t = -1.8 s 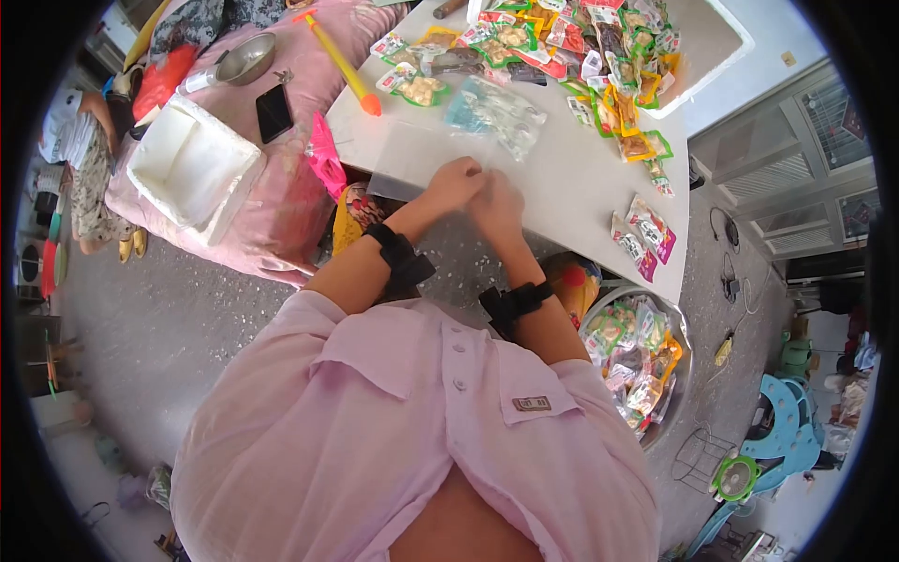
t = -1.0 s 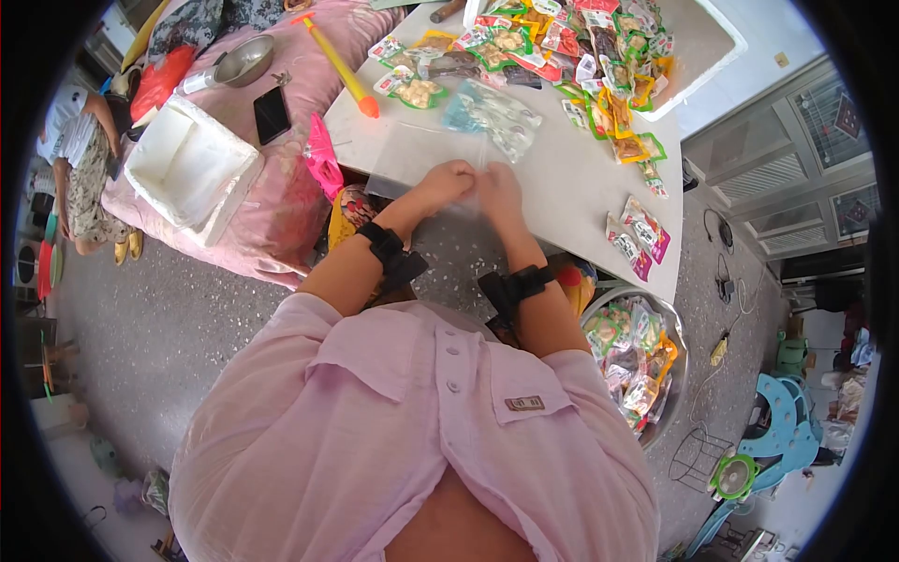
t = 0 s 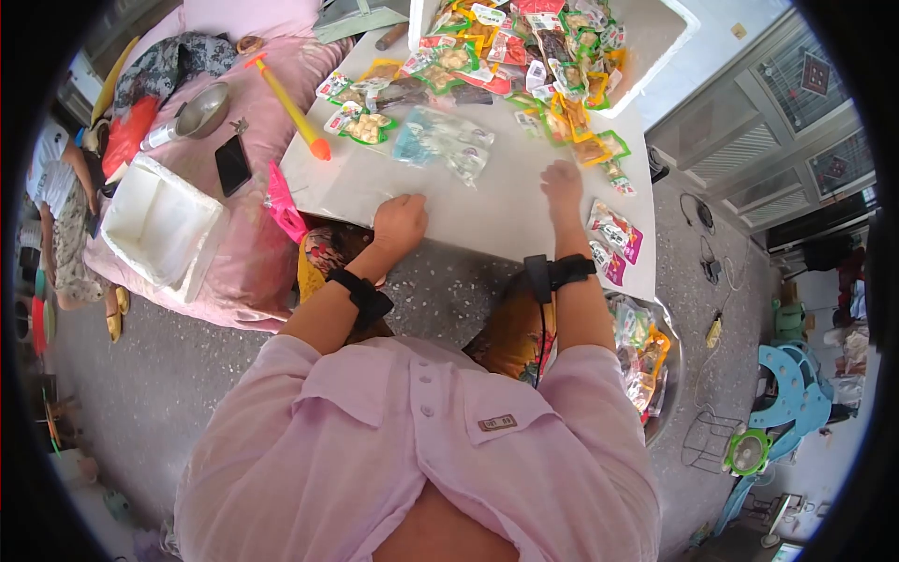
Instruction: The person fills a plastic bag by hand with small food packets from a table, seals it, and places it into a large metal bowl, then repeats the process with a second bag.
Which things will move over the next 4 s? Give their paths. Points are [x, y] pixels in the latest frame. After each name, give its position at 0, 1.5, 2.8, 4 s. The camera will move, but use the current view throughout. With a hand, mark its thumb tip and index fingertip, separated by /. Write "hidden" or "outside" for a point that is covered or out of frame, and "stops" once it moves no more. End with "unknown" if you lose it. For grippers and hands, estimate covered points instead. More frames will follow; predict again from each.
yellow snack packet: [590, 149] [485, 212] [464, 222] [390, 185]
left hand: [420, 209]/[418, 206] [425, 204]/[421, 203] [456, 218]/[450, 210] [427, 211]/[423, 211]
right hand: [550, 167]/[553, 161] [500, 196]/[495, 194] [486, 217]/[481, 206] [486, 173]/[483, 167]

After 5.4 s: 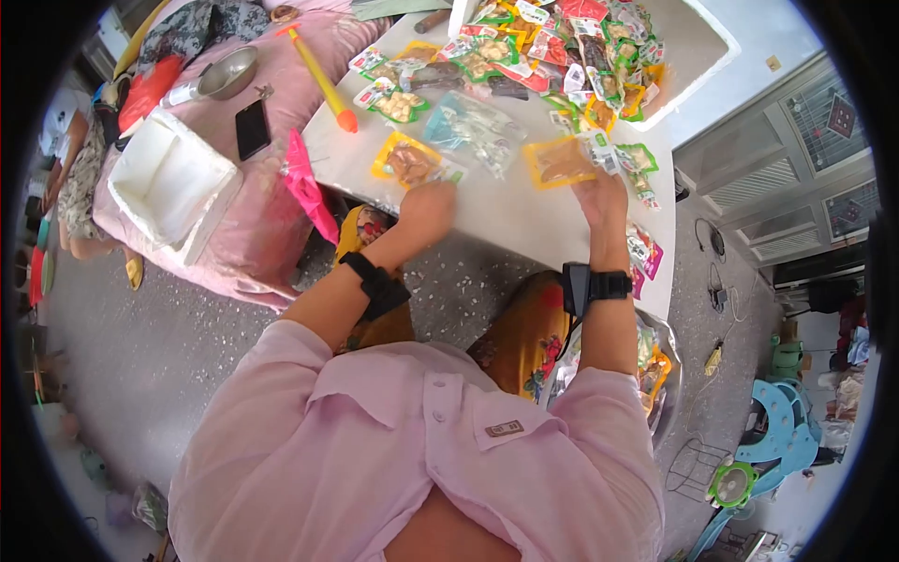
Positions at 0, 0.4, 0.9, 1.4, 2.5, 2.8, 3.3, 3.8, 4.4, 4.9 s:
yellow snack packet: [416, 163] [412, 166] [411, 164] [410, 155] [412, 145] [411, 150] [406, 153] [406, 150] [398, 153] [393, 156]
yellow snack packet: [567, 160] [502, 206] [461, 208] [399, 188] [406, 168] [400, 180] [396, 185] [395, 180] [390, 181] [383, 187]
yellow snack packet: [600, 112] [600, 112] [600, 112] [600, 112] [596, 115] [587, 123] [505, 213] [484, 208] [488, 207] [501, 221]
left hand: [450, 199]/[447, 198] [457, 194]/[452, 193] [466, 202]/[460, 198] [455, 201]/[451, 200] [460, 202]/[459, 201] [455, 206]/[456, 204] [450, 206]/[460, 177] [447, 190]/[444, 184] stops
right hand: [597, 167]/[593, 158] [522, 221]/[527, 209] [498, 216]/[495, 213] [472, 205]/[469, 208] [606, 122]/[607, 123] [616, 131]/[616, 127] [521, 174]/[519, 169] [490, 157]/[495, 142] [535, 219]/[535, 216] [544, 217]/[543, 213]

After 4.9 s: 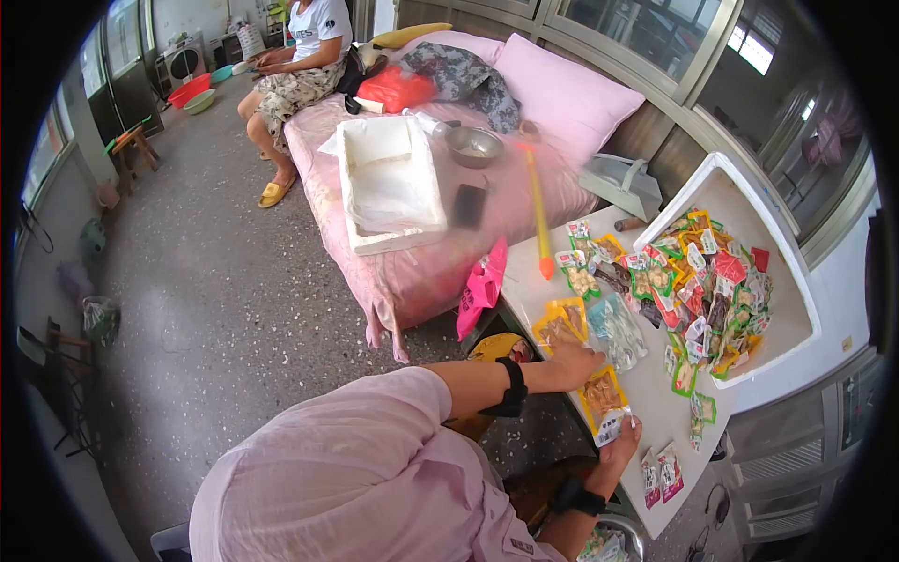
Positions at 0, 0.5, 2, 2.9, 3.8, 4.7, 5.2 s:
clear plastic zip bag: [565, 334] [568, 339] [565, 338] [591, 329] [553, 362] [548, 406] [553, 445]
yellow snack packet: [604, 403] [588, 391] [566, 340] hidden [558, 381] [561, 421] [592, 470]
left hand: [586, 369]/[591, 361] [592, 381]/[597, 373] [542, 392]/[556, 378] [584, 313]/[585, 313] [534, 303]/[537, 304] [547, 381]/[554, 384] [549, 421]/[547, 421]
right hand: [629, 417]/[629, 414] [610, 393]/[607, 386] [583, 374]/[587, 367] [616, 358]/[630, 350] [596, 363]/[596, 361] [599, 440]/[603, 426] [591, 465]/[593, 462]

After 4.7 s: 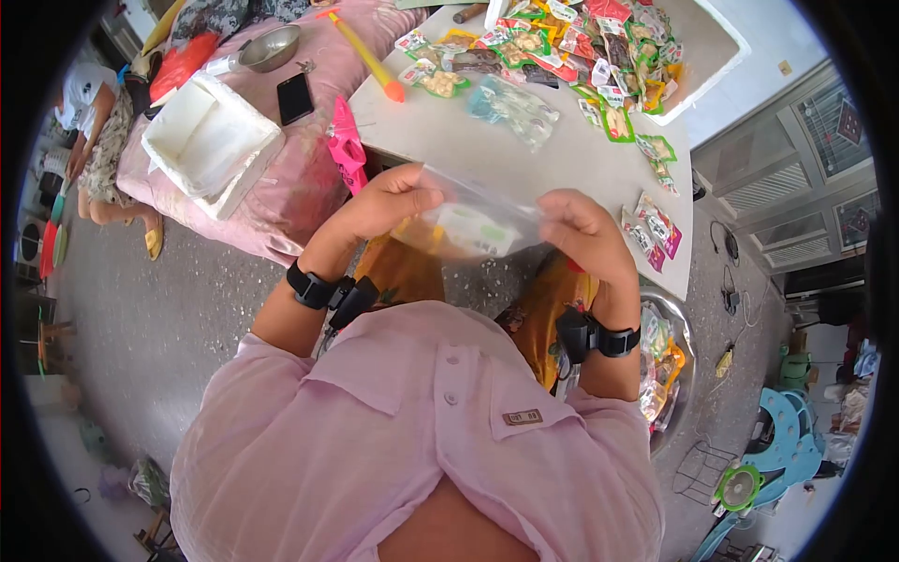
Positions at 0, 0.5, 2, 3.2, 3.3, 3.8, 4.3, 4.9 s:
clear plastic zip bag: [471, 221] [505, 258] [652, 399] hidden hidden hidden hidden hidden
yellow snack packet: [461, 232] [513, 268] hidden hidden hidden hidden hidden hidden
left hand: [438, 196]/[451, 194] [478, 236]/[477, 238] [440, 225]/[445, 225] [395, 218]/[402, 215] [361, 202]/[369, 199] [228, 169]/[221, 163] [222, 163]/[222, 166] [205, 156]/[207, 158]
right hand: [545, 226]/[540, 208] [553, 261]/[556, 256] [683, 420]/[685, 422] [580, 263]/[584, 257] stops

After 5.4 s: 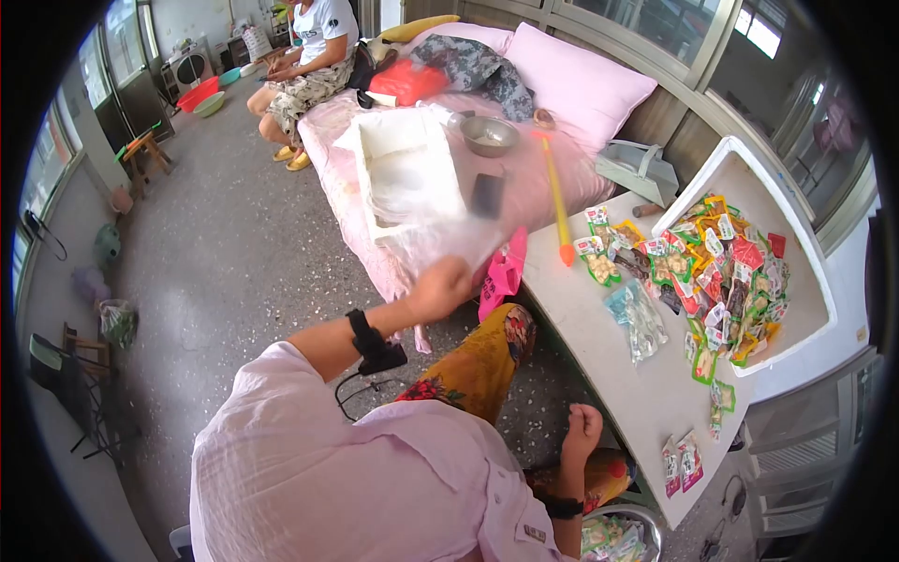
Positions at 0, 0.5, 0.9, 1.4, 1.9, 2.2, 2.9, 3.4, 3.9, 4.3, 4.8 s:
clear plastic zip bag: [442, 250] [497, 348] [492, 357] [500, 354] [519, 342] [523, 340] [526, 346] [526, 344] [530, 332] [560, 286] [610, 277]
left hand: [466, 278]/[462, 278] [512, 385]/[508, 388] [508, 380]/[505, 383] [505, 375]/[502, 376] [508, 373]/[511, 365] [513, 370]/[520, 363] [512, 377]/[521, 370] [513, 377]/[518, 370] [515, 350]/[522, 342] [558, 308]/[568, 302] [588, 266]/[599, 260]
right hand: [578, 412]/[579, 408] [520, 374]/[514, 369] [518, 378]/[513, 374] [513, 378]/[509, 376] [514, 363]/[515, 357] [516, 359]/[528, 347] outside/[574, 554] outside outside [611, 456]/[604, 447] [633, 353]/[638, 343]

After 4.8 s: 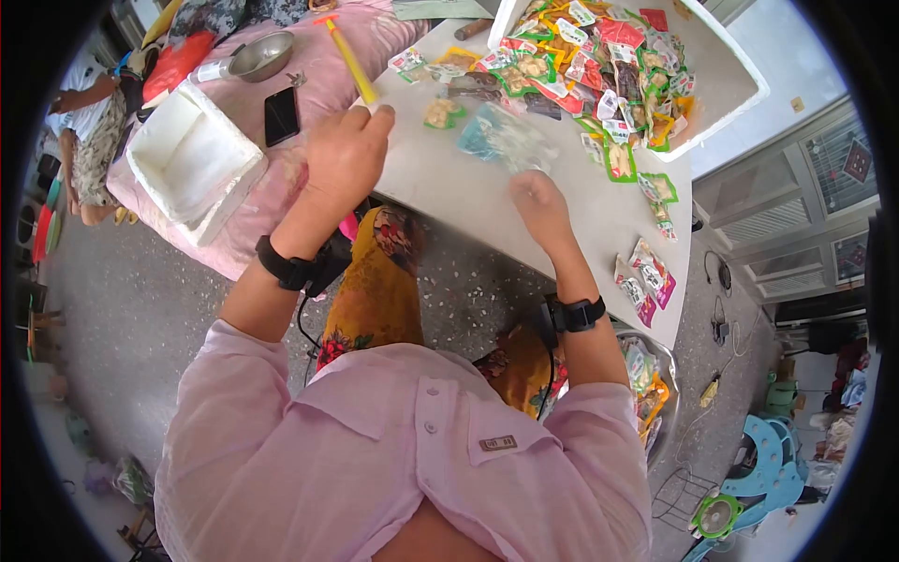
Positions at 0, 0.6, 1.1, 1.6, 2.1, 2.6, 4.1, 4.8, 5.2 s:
clear plastic zip bag: [414, 126] [414, 159] [414, 163] [414, 157] [418, 169] [431, 177] [443, 187] [440, 169] [441, 164]
green-edged snack packet: [620, 156] [620, 156] [614, 147] [605, 142] [595, 182] [532, 201] [477, 190] [451, 172] [453, 169]
left hand: [377, 131]/[386, 116] [450, 196]/[452, 192] [449, 196]/[452, 190] [452, 195]/[455, 187] [451, 196]/[451, 190] [469, 207]/[467, 201] [486, 224]/[481, 217] [477, 212]/[482, 204] [475, 212]/[481, 202]
right hand: [512, 194]/[514, 179] [510, 166]/[513, 150] [601, 152]/[617, 148] [605, 161]/[617, 155] [596, 186]/[595, 175] [529, 201]/[537, 188] [501, 215]/[500, 211] [572, 185]/[571, 182] [654, 193]/[657, 189]

